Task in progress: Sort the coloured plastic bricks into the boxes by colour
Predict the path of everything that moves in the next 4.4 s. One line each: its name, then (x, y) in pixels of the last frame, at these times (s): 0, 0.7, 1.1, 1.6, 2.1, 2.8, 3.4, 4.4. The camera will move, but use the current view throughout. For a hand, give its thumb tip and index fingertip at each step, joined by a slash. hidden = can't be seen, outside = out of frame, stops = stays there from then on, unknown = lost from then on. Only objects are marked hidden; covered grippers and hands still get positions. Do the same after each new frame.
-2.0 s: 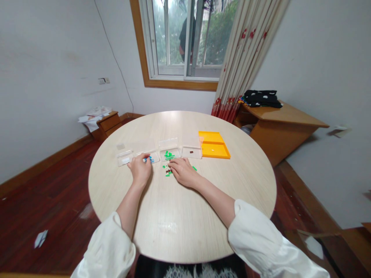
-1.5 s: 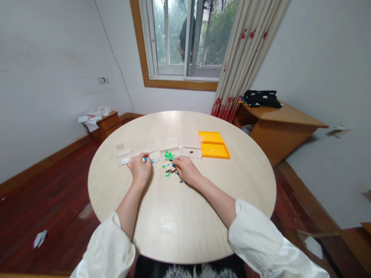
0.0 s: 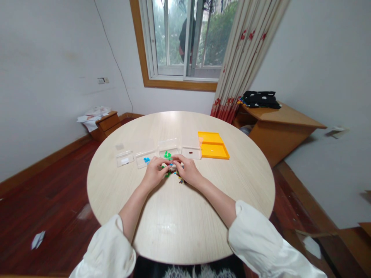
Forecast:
small blue plastic brick: (172, 162) (149, 157) hidden hidden hidden hidden hidden hidden
small blue plastic brick: hidden hidden (181, 160) (179, 159) (173, 161) (165, 160) (157, 157) hidden
left hand: (170, 166)/(171, 165) (149, 157)/(151, 157) (148, 158)/(150, 157) (148, 158)/(150, 158) (170, 165)/(171, 164) (165, 161)/(166, 162) (156, 157)/(157, 158) (149, 157)/(150, 157)
right hand: (176, 161)/(171, 158) (183, 163)/(180, 165) (184, 161)/(179, 163) (181, 160)/(179, 159) (175, 161)/(176, 160) (178, 160)/(175, 160) (183, 162)/(176, 161) (180, 163)/(178, 166)

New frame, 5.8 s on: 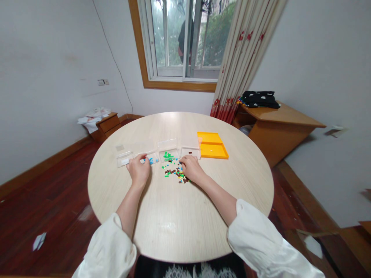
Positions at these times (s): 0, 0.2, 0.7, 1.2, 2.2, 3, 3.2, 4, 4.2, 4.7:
small blue plastic brick: hidden hidden (179, 161) (174, 162) (148, 158) hidden hidden hidden hidden hidden
small blue plastic brick: hidden hidden hidden hidden hidden (180, 161) (179, 160) (172, 163) (172, 163) (148, 157)
left hand: (146, 157)/(147, 155) (146, 157)/(147, 155) (151, 157)/(152, 156) (169, 166)/(172, 164) (148, 157)/(150, 158) (146, 158)/(147, 157) (146, 158)/(147, 157) (171, 166)/(173, 165) (170, 165)/(172, 166) (148, 157)/(150, 157)
right hand: (183, 164)/(178, 163) (183, 164)/(178, 164) (181, 162)/(178, 163) (175, 163)/(174, 163) (181, 165)/(178, 165) (182, 162)/(178, 162) (182, 162)/(177, 162) (172, 164)/(173, 163) (172, 164)/(172, 163) (183, 164)/(176, 164)

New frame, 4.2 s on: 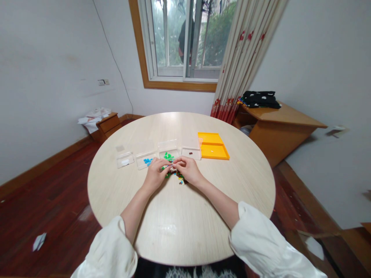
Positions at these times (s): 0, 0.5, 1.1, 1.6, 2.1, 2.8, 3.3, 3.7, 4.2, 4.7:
small blue plastic brick: (172, 164) (149, 158) hidden hidden hidden hidden hidden hidden hidden hidden
small blue plastic brick: hidden hidden hidden hidden (175, 162) (171, 163) (151, 157) (150, 159) hidden hidden
left hand: (171, 166)/(173, 167) (149, 158)/(150, 158) (145, 160)/(148, 157) (145, 160)/(147, 157) (167, 164)/(169, 162) (168, 164)/(171, 164) (150, 158)/(153, 157) (148, 159)/(150, 158) stops
right hand: (173, 165)/(173, 164) (183, 165)/(177, 165) (176, 166)/(174, 162) (178, 164)/(175, 164) (176, 163)/(175, 162) (175, 165)/(171, 165) (180, 166)/(173, 166) (182, 165)/(176, 165) (190, 162)/(185, 162) (187, 166)/(183, 166)

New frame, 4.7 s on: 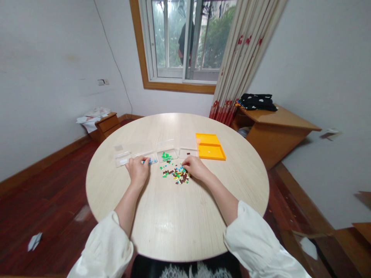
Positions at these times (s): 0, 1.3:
left hand: (148, 159)/(149, 161) (176, 161)/(178, 162)

